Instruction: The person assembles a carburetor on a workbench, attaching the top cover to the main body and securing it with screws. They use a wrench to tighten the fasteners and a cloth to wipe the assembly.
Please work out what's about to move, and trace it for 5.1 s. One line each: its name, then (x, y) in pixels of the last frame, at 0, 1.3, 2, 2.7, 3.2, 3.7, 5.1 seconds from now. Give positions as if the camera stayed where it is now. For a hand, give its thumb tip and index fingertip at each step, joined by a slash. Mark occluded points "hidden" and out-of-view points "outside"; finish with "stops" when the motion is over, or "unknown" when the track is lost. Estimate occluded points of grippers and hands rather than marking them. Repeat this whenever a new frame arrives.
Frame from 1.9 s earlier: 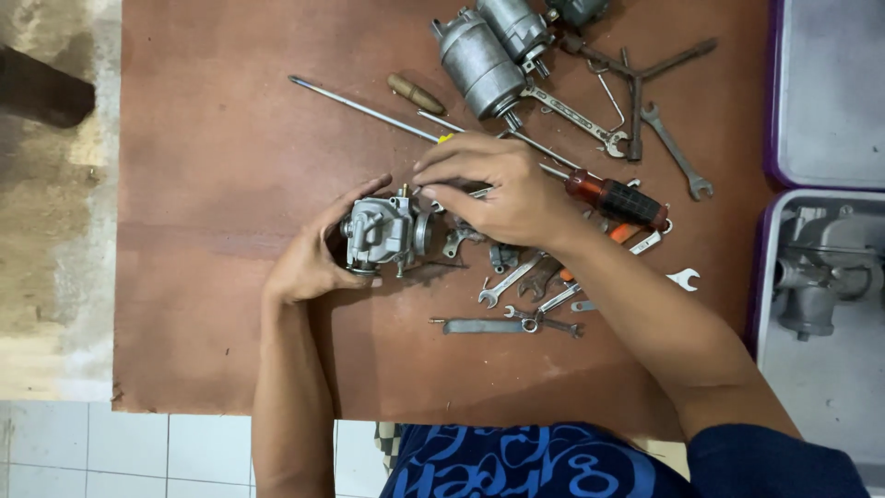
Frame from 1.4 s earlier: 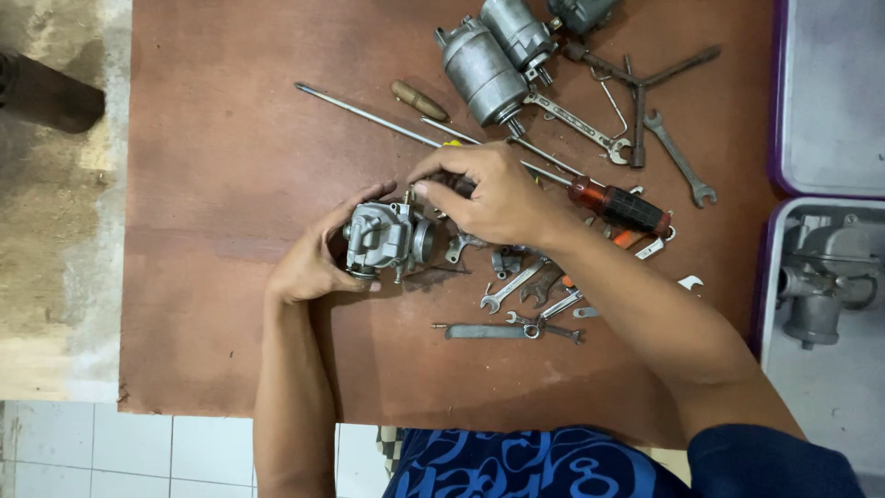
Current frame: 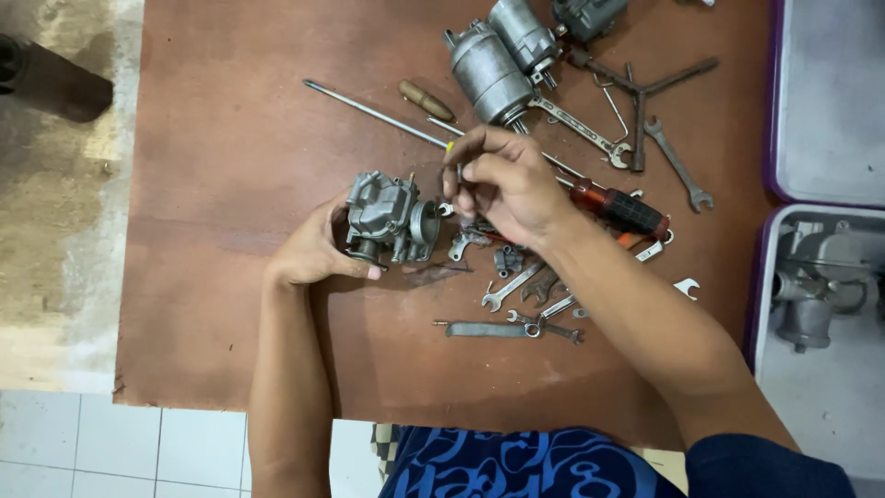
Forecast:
silver carburetor with brass nipple: (387, 217) (381, 218) (374, 228) (383, 239) stops
left hand: (378, 283)/(384, 196) (379, 287)/(383, 200) (360, 241)/(383, 192) (352, 260)/(389, 206) stops
right hand: (464, 169)/(448, 155) (388, 236)/(399, 237) (388, 243)/(396, 247) (395, 202)/(392, 195) (383, 201)/(371, 196) (388, 200)/(395, 200) (437, 227)/(428, 220)

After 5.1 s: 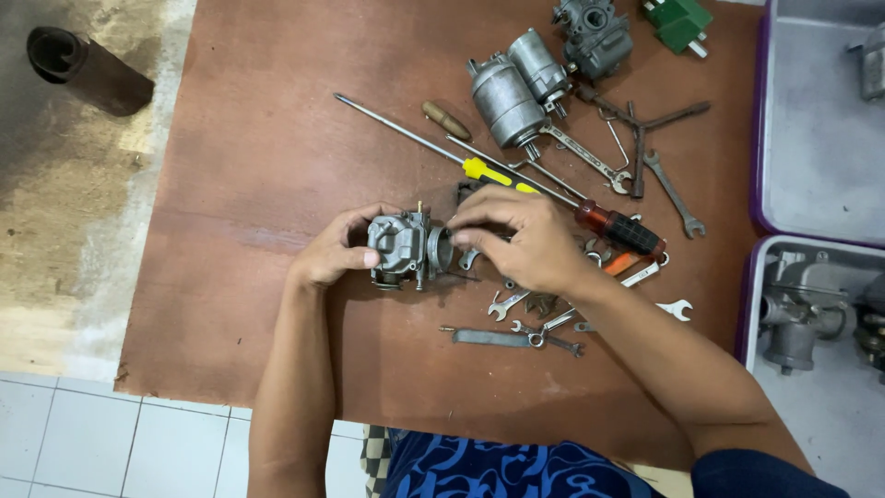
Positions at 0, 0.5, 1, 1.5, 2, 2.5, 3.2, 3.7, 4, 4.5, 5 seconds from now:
silver carburetor with brass nipple: (402, 248) (399, 246) (396, 245) (406, 247) (426, 241) (446, 235) (441, 246) (439, 251) (442, 246) stops
left hand: (375, 263)/(408, 221) (375, 265)/(408, 223) (376, 265)/(408, 224) (378, 261)/(412, 213) (406, 318)/(428, 192) (429, 304)/(436, 205) (433, 305)/(435, 215) (437, 306)/(435, 219) (436, 307)/(436, 220) (434, 302)/(438, 222) (431, 293)/(437, 222)
right hand: (456, 237)/(449, 229) (420, 270)/(412, 277) (422, 273)/(410, 269) (437, 271)/(434, 224) (458, 261)/(452, 206) (482, 254)/(474, 195) (457, 262)/(440, 232) (464, 260)/(440, 242) (479, 253)/(450, 232) (485, 248)/(450, 229) (471, 259)/(453, 228)

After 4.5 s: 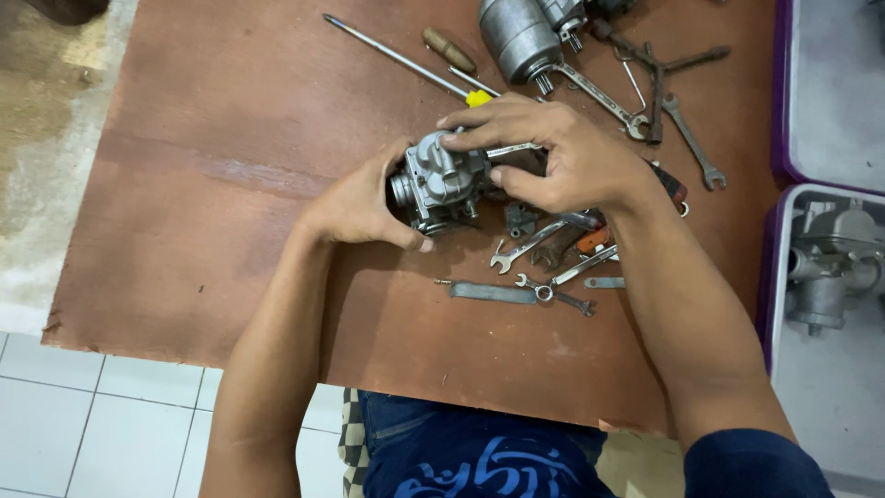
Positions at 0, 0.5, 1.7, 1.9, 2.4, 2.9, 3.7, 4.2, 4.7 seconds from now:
brown-handled screwdriver: (564, 181) (564, 181) (564, 181) (564, 181) (564, 181) (564, 181) (544, 178) (608, 122) (514, 70)
left hand: (424, 256)/(430, 167) (421, 244)/(429, 165) (402, 242)/(433, 143) (395, 241)/(433, 139) (389, 245)/(434, 154) (392, 239)/(432, 143) (401, 250)/(430, 151) (415, 245)/(430, 153) (413, 246)/(430, 155)
right hand: (492, 178)/(455, 148) (475, 193)/(458, 149) (589, 121)/(566, 93) (611, 116)/(598, 91) (590, 126)/(567, 96) (596, 126)/(577, 94) (574, 202)/(590, 176) (625, 142)/(614, 102) (515, 89)/outside

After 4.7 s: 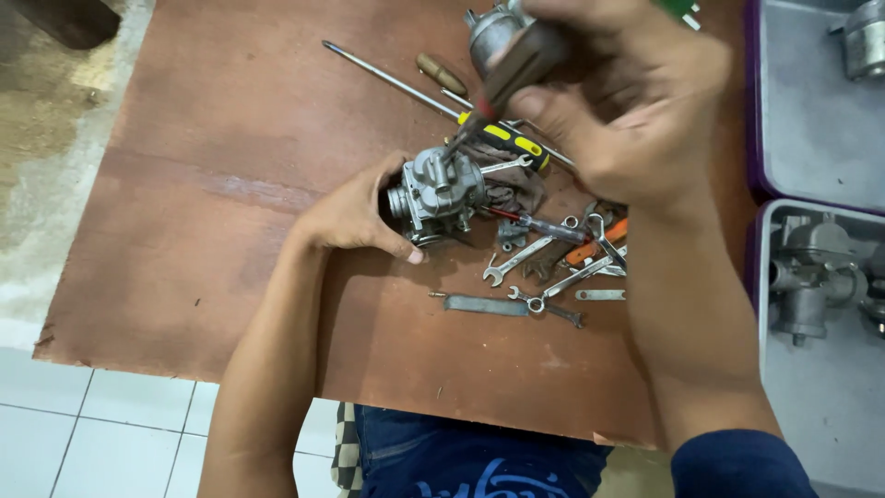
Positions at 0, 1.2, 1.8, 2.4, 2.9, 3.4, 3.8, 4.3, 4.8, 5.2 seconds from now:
silver carburetor with brass nipple: (437, 192) (435, 202) (432, 207) (426, 207) (427, 208) (424, 212) (423, 212) (423, 212) (428, 206) (431, 212)
brown-handled screwdriver: (505, 86) (423, 142) (431, 148) (416, 159) (420, 163) (421, 165) (421, 171) (425, 162) (428, 154) (441, 164)
left hand: (411, 260)/(426, 177) (413, 266)/(426, 180) (411, 264)/(426, 183) (411, 266)/(429, 176) (411, 266)/(428, 170) (408, 266)/(429, 180) (410, 267)/(427, 166) (411, 265)/(427, 186) (420, 261)/(427, 183) (437, 258)/(423, 175)
right hand: (506, 105)/(542, 9) (440, 160)/(412, 117) (413, 174)/(413, 120) (427, 175)/(395, 132) (422, 179)/(402, 137) (408, 181)/(398, 137) (436, 185)/(395, 142) (409, 184)/(398, 136) (434, 172)/(405, 124) (417, 185)/(410, 137)

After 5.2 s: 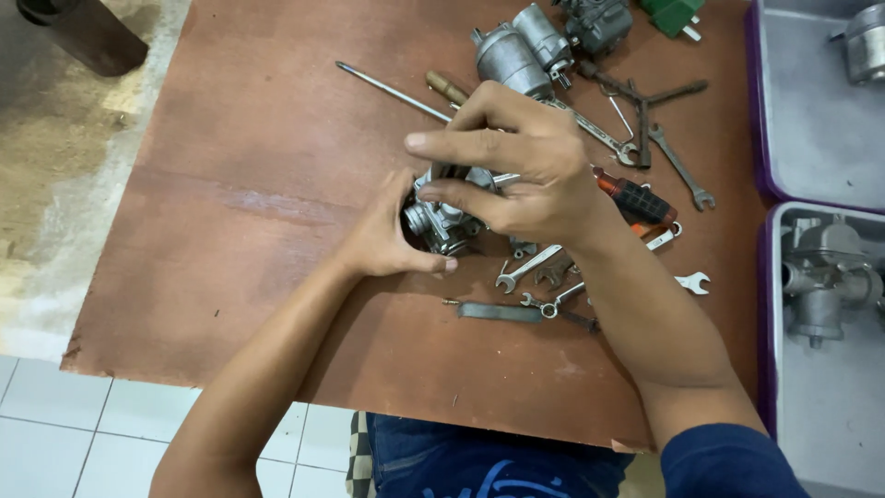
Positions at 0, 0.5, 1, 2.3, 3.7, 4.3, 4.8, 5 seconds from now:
brown-handled screwdriver: (447, 172) (449, 198) (452, 193) (447, 197) (454, 195) (523, 143) (520, 146) (521, 156)
left hand: (448, 265)/(432, 185) (446, 272)/(443, 173) (446, 274)/(442, 173) (445, 274)/(435, 167) (441, 274)/(437, 176) (445, 271)/(429, 195) stops
right hand: (426, 193)/(417, 147) (425, 216)/(414, 181) (431, 208)/(423, 166) (463, 210)/(411, 164) (435, 216)/(424, 175) (515, 169)/(509, 126) (507, 173)/(502, 127) (499, 194)/(512, 135)

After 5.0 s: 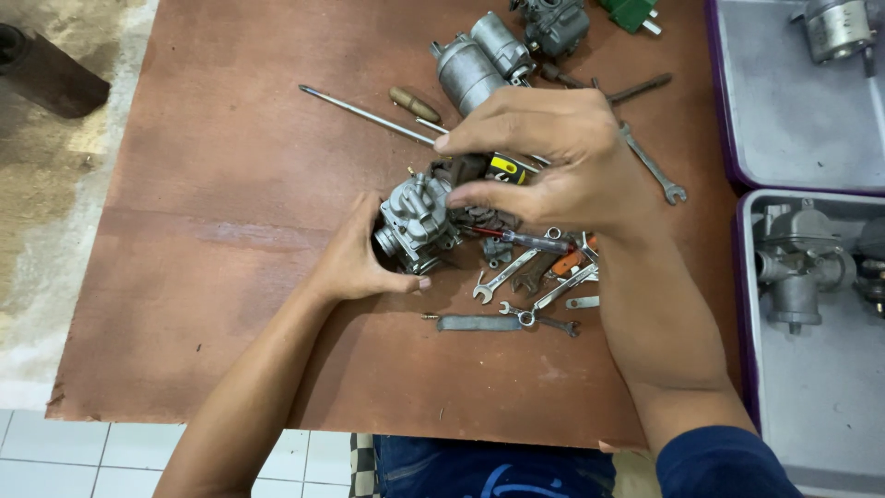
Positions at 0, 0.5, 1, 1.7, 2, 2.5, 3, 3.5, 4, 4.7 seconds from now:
brown-handled screwdriver: (466, 170) (469, 180) (472, 181) stops
right hand: (450, 209)/(452, 151) (454, 201)/(445, 154) (452, 206)/(441, 157) (448, 206)/(438, 162) (457, 204)/(438, 157) (454, 220)/(441, 174) (445, 215)/(437, 166) (454, 216)/(438, 161) (462, 222)/(443, 174) (491, 203)/(435, 159)

